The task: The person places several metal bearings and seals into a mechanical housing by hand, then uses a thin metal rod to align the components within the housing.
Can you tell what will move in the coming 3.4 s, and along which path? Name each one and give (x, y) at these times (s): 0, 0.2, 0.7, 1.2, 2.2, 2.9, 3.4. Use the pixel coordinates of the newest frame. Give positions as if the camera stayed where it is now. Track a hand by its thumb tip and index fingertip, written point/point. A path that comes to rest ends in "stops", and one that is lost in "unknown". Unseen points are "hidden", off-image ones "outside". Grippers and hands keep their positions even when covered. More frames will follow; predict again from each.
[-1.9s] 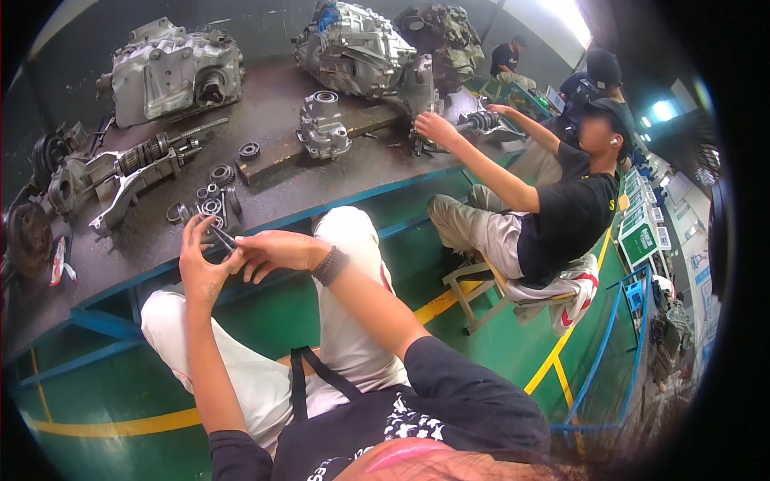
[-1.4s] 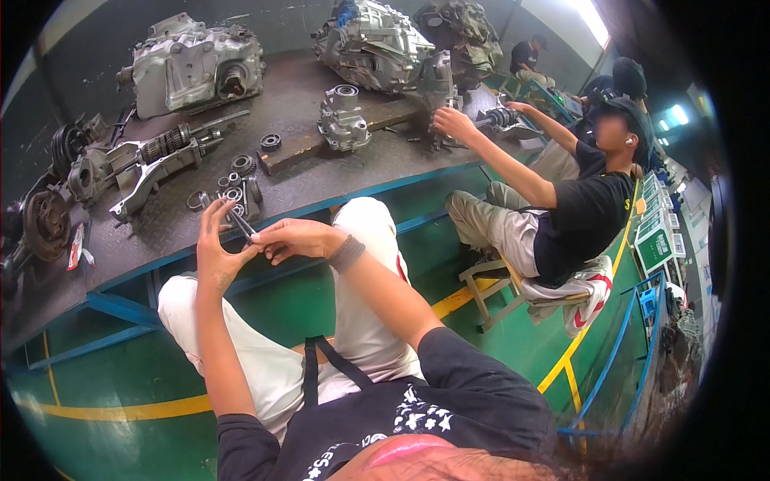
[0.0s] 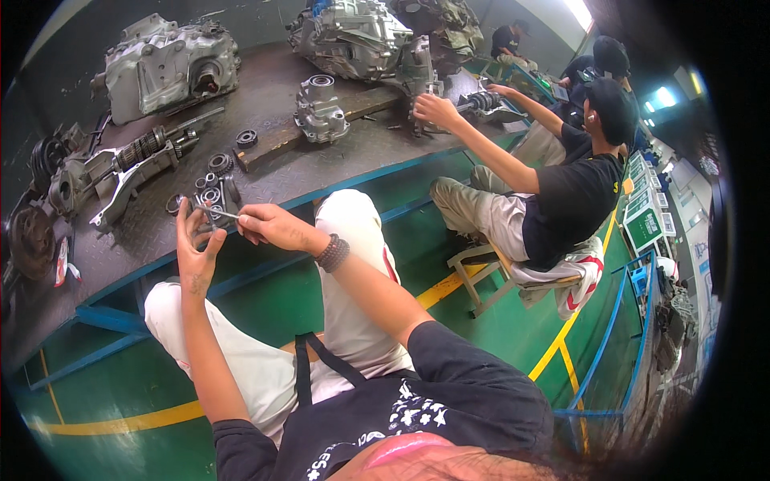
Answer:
long steel bolt: (220, 213) (235, 187) (236, 188) (205, 212) (251, 162) hidden hidden
left hand: (222, 228)/(189, 195) (221, 224)/(185, 194) (200, 220)/(185, 199) (207, 219)/(188, 196) (193, 218)/(204, 200) (198, 223)/(207, 204) (204, 266)/(222, 239)
right hand: (239, 213)/(240, 226) (240, 203)/(242, 217) (234, 206)/(237, 220) (231, 209)/(234, 225) (253, 180)/(250, 203) (478, 143)/(466, 141) (338, 287)/(330, 299)

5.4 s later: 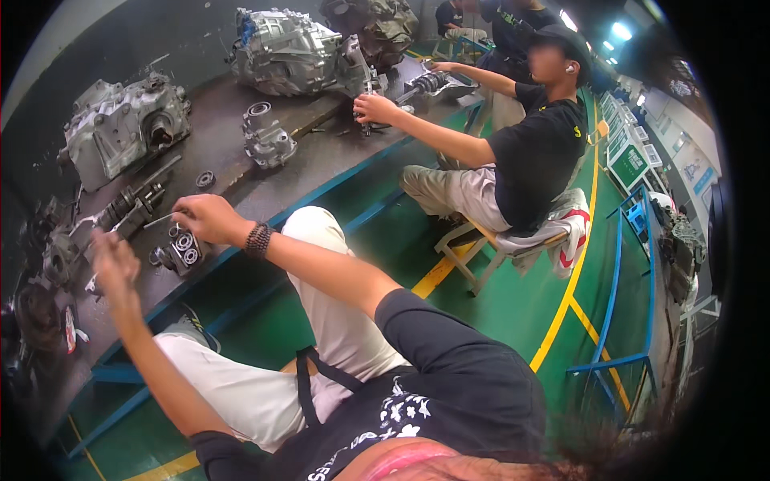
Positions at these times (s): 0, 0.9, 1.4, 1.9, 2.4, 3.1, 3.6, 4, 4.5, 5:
long steel bolt: (159, 220) (183, 230) (179, 245) (171, 247) (181, 248) (191, 235) (198, 226) (200, 210) (197, 213) (192, 198)
long steel bolt: hidden hidden hidden hidden hidden hidden (167, 242) (172, 244) (149, 243) (141, 233)
left hand: (95, 228)/(115, 241) (172, 234)/(182, 227) (165, 234)/(177, 224) (157, 237)/(170, 224) (166, 232)/(180, 224) (155, 246)/(162, 237) (159, 238)/(162, 226) (170, 238)/(172, 224) (138, 237)/(139, 227) (147, 234)/(145, 218)
right hand: (176, 220)/(180, 216) (187, 231)/(191, 225) (186, 238)/(190, 231) (186, 246)/(179, 239) (185, 233)/(186, 226) (180, 262)/(175, 260) (201, 233)/(196, 223) (208, 211)/(198, 207) (205, 209)/(202, 223) (200, 216)/(199, 228)

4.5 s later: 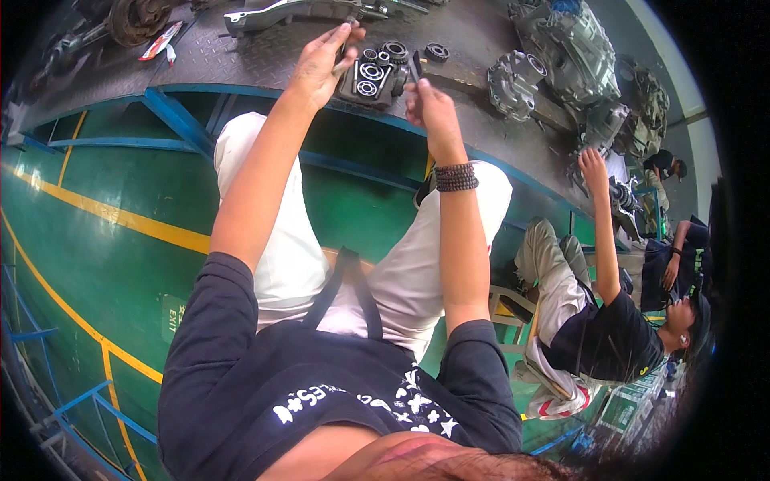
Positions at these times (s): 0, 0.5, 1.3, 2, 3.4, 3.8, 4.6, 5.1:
long steel bolt: (414, 69) (426, 54) (458, 44) (427, 48) (434, 49) (436, 48) (414, 49) (417, 62)
long steel bolt: (345, 40) (355, 25) (342, 28) (362, 31) (338, 51) (334, 31) (335, 36) (336, 38)
left hand: (343, 25)/(351, 19) (362, 31)/(373, 19) (345, 30)/(360, 29) (360, 40)/(374, 45) (337, 46)/(341, 61) (330, 38)/(338, 48) (332, 43)/(335, 52) (331, 42)/(329, 47)
right hand: (425, 75)/(408, 80) (416, 74)/(402, 80) (448, 61)/(432, 66) (425, 66)/(411, 75) (434, 67)/(419, 75) (432, 65)/(417, 75) (419, 68)/(404, 81) (416, 71)/(405, 83)

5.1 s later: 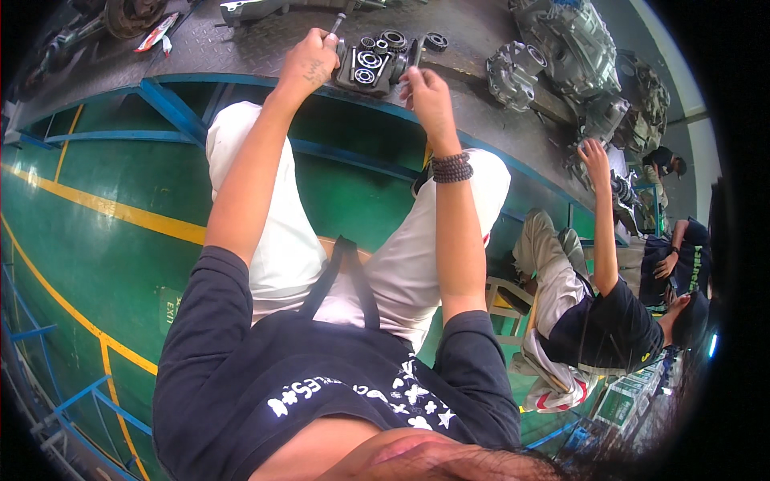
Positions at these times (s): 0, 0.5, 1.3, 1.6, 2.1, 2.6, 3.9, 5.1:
long steel bolt: (417, 52) (419, 49) (418, 44) (403, 43) (416, 37) (434, 37) (423, 53) (391, 49)
long steel bolt: (336, 26) (334, 44) (338, 19) (344, 31) (338, 24) (338, 20) (335, 42) (376, 47)
left hand: (331, 31)/(329, 36) (333, 54)/(325, 60) (335, 33)/(332, 39) (338, 41)/(335, 48) (333, 30)/(333, 36) (335, 27)/(335, 34) (335, 39)/(327, 44) (372, 43)/(379, 45)
right hand: (417, 60)/(405, 72) (415, 59)/(405, 71) (416, 59)/(406, 71) (414, 61)/(404, 73) (425, 54)/(409, 65) (432, 53)/(417, 62) (417, 59)/(407, 72) (404, 64)/(397, 56)

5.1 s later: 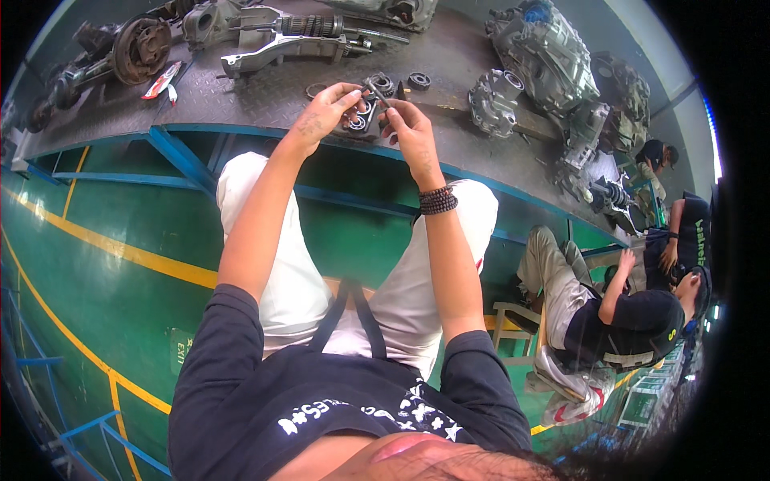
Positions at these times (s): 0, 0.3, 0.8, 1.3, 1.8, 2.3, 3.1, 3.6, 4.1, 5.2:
long steel bolt: (378, 94) (389, 88) (387, 90) (414, 86) (382, 89) (372, 95) (384, 89) (377, 91) (374, 94) (389, 84)
right hand: (390, 107)/(383, 100) (397, 104)/(390, 99) (393, 109)/(390, 104) (414, 100)/(404, 109) (393, 104)/(394, 107) (383, 109)/(384, 111) (397, 101)/(398, 103) (390, 108)/(392, 109) (388, 108)/(390, 109) (393, 104)/(395, 107)

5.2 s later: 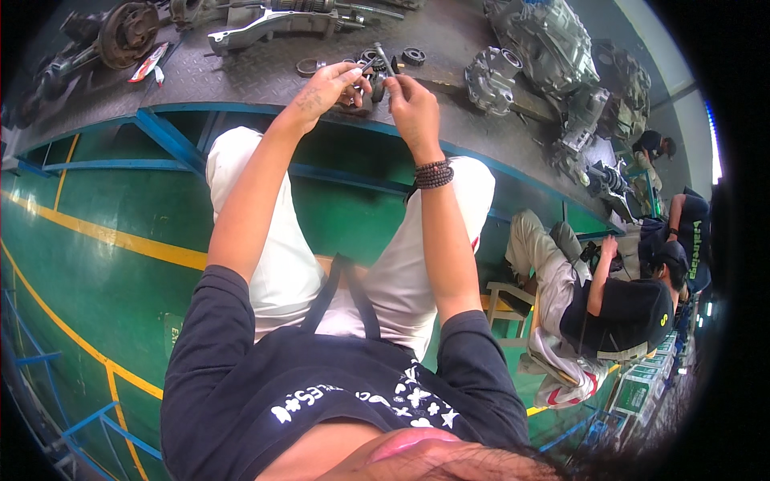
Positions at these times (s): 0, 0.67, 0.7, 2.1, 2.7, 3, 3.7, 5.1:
long steel bolt: (384, 59) (377, 68) (371, 68) (395, 73) (404, 76) (432, 81) (414, 84) (411, 76)
left hand: (362, 69)/(369, 72) (364, 71)/(372, 73) (364, 70)/(372, 73) (379, 66)/(384, 76) (381, 86)/(384, 92) (370, 84)/(380, 77) (382, 82)/(390, 91) (390, 85)/(393, 92)
right hand: (388, 80)/(389, 83) (385, 83)/(385, 88) (383, 84)/(384, 88) (398, 76)/(391, 80) (431, 67)/(421, 61) (456, 69)/(446, 62) (443, 67)/(436, 62) (426, 66)/(419, 56)

